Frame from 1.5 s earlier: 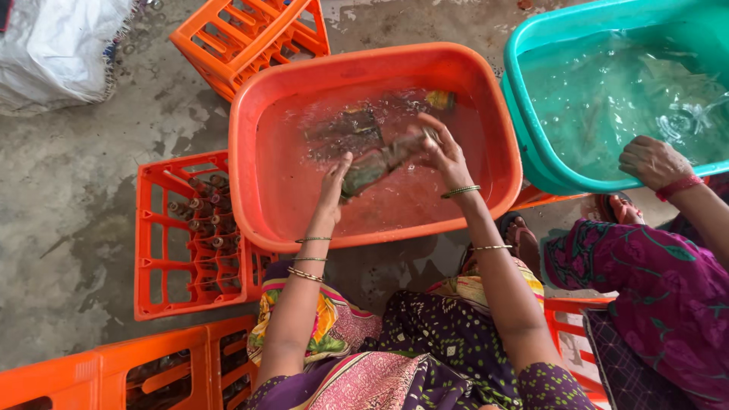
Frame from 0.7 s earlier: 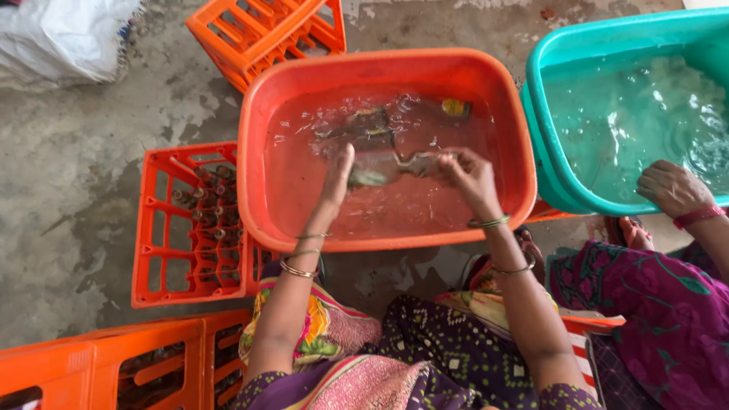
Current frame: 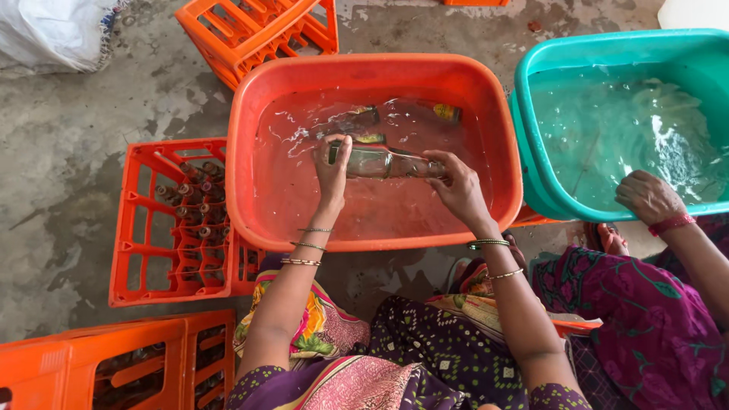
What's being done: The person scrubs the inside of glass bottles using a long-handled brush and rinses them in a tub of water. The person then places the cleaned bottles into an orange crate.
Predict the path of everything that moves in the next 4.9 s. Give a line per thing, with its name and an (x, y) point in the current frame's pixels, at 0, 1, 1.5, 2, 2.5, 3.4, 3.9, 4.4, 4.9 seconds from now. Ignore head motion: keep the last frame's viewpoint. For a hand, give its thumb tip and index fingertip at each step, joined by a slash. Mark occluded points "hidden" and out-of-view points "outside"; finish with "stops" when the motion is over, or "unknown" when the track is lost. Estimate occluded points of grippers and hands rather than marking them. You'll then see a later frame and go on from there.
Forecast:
clear glass bottle with yellow label: (385, 164) (386, 162) (386, 163) (383, 164) (359, 151) (340, 161) (391, 133) (360, 138) (152, 187)
left hand: (348, 138)/(347, 141) (358, 142)/(350, 138) (360, 142)/(350, 138) (361, 142)/(354, 136) (352, 146)/(358, 124) (342, 145)/(338, 142) (402, 188)/(396, 154) (384, 172)/(350, 138) (171, 203)/(138, 202)
right hand: (426, 181)/(427, 154) (422, 181)/(424, 156) (422, 185)/(423, 159) (421, 185)/(422, 161) (398, 192)/(396, 166) (368, 201)/(368, 165) (386, 190)/(386, 172) (372, 204)/(376, 182) (371, 224)/(366, 215)

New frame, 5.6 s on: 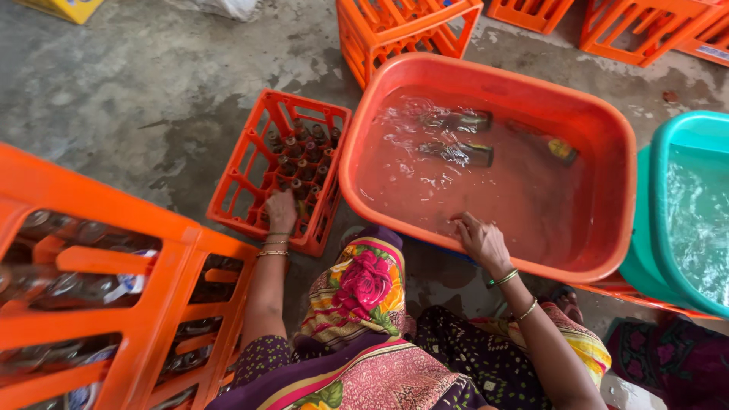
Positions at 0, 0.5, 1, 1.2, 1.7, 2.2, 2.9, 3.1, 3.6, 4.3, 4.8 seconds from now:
clear glass bottle with yellow label: (457, 154) (457, 154) (463, 146) (472, 167) (480, 211) (479, 200) (479, 196) (479, 195) (479, 199) (478, 193) (474, 192)
left hand: (286, 198)/(284, 192) (292, 208)/(281, 195) (308, 204)/(297, 197) (306, 207)/(293, 196) (295, 218)/(288, 193) (301, 203)/(285, 192) (291, 184)/(279, 200) (300, 204)/(283, 195) (303, 204)/(285, 195) (292, 196)/(287, 203) (299, 193)/(290, 169)
right hand: (459, 223)/(456, 220) (501, 183)/(498, 177) (472, 170)/(479, 152) (470, 189)/(486, 183) (493, 241)/(501, 220) (499, 240)/(500, 217) (495, 235)/(505, 217) (495, 236)/(504, 213) (495, 233)/(505, 211) (493, 234)/(505, 213) (488, 234)/(501, 211)

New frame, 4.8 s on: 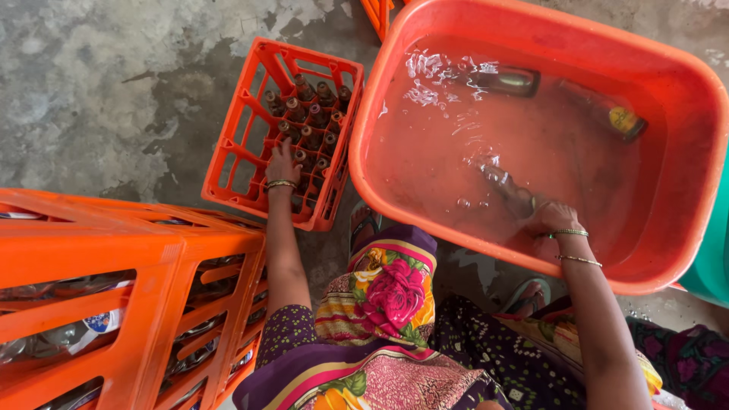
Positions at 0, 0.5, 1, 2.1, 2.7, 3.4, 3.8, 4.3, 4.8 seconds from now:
clear glass bottle with yellow label: (513, 194) (514, 189) (522, 197) (515, 193) (517, 192) (518, 193) (521, 199) (571, 172) (567, 202)
left hand: (296, 165)/(285, 137) (298, 162)/(297, 145) (309, 151)/(289, 145) (317, 167)/(326, 158) (317, 151)/(299, 149) (326, 148)/(305, 161) (310, 166)/(314, 143) (465, 148)/(453, 114) (512, 169)/(509, 180)
right hand: (515, 229)/(533, 200) (517, 226)/(532, 197) (525, 227)/(535, 196) (521, 228)/(537, 201) (523, 229)/(539, 202) (523, 233)/(540, 210) (526, 230)/(540, 202) (550, 222)/(569, 180) (649, 228)/(670, 189)

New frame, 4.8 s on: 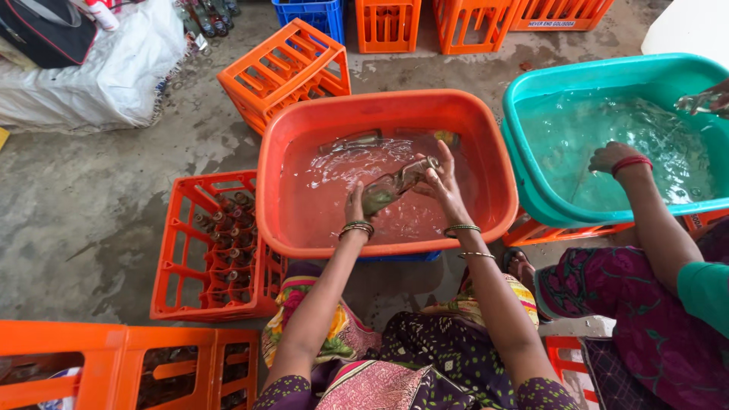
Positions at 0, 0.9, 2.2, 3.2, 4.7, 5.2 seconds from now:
clear glass bottle with yellow label: (396, 184) (387, 174) (381, 182) (384, 179) stops
left hand: (360, 180)/(368, 190) (351, 170)/(352, 181) (359, 167)/(351, 164) (352, 163)/(346, 156) (354, 162)/(343, 148) (355, 162)/(344, 148)
right hand: (428, 175)/(435, 150) (425, 178)/(427, 168) (419, 198)/(415, 173) (420, 189)/(418, 166) (418, 193)/(416, 172) (418, 194)/(416, 173)

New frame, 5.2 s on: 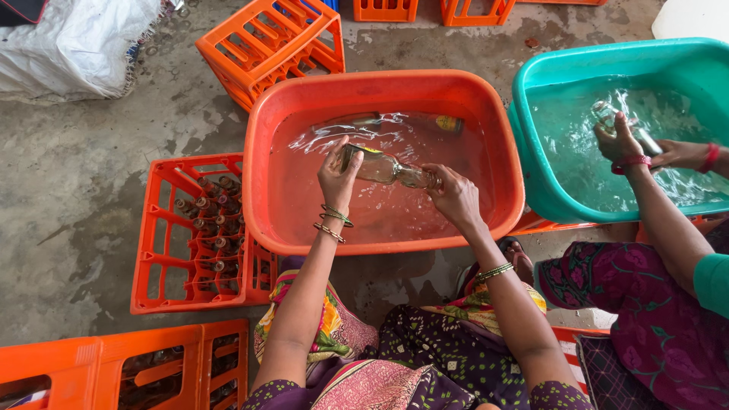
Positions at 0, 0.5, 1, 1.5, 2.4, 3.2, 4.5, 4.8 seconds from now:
clear glass bottle with yellow label: (390, 169) (389, 169) (388, 169) (389, 170) (354, 178) (355, 174) (359, 169) (361, 171)
left hand: (359, 154)/(347, 137) (364, 157)/(351, 136) (369, 160)/(355, 136) (372, 162)/(357, 138) (345, 153)/(329, 156) (329, 156)/(336, 153) (325, 152)/(346, 152) (313, 155)/(336, 150)
right hand: (427, 189)/(425, 166) (426, 191)/(424, 169) (427, 191)/(423, 170) (426, 193)/(423, 173) (451, 163)/(458, 165) (357, 183)/(359, 162) (378, 178)/(387, 175) (441, 165)/(442, 172)

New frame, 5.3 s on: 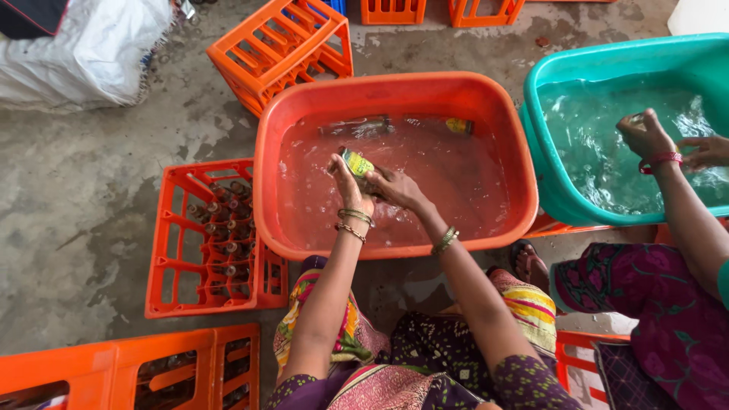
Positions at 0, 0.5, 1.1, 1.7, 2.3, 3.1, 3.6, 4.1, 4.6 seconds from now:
clear glass bottle with yellow label: (367, 174) (370, 173) (374, 184) (370, 174) (373, 192) (404, 199) stops
left hand: (330, 163)/(347, 161) (339, 151)/(347, 145) (330, 163)/(348, 166) (325, 165)/(359, 154) (333, 165)/(349, 177) (392, 188)/(378, 187) (389, 198)/(374, 188) (389, 198)/(374, 184) (383, 201)/(373, 194)
right hand: (364, 174)/(373, 162) (383, 182)/(380, 158) (406, 157)/(396, 162) (379, 196)/(386, 157) (422, 164)/(413, 167) (430, 210)/(428, 192) (432, 215)/(434, 204) (431, 218)/(435, 205) (432, 205)/(440, 198)

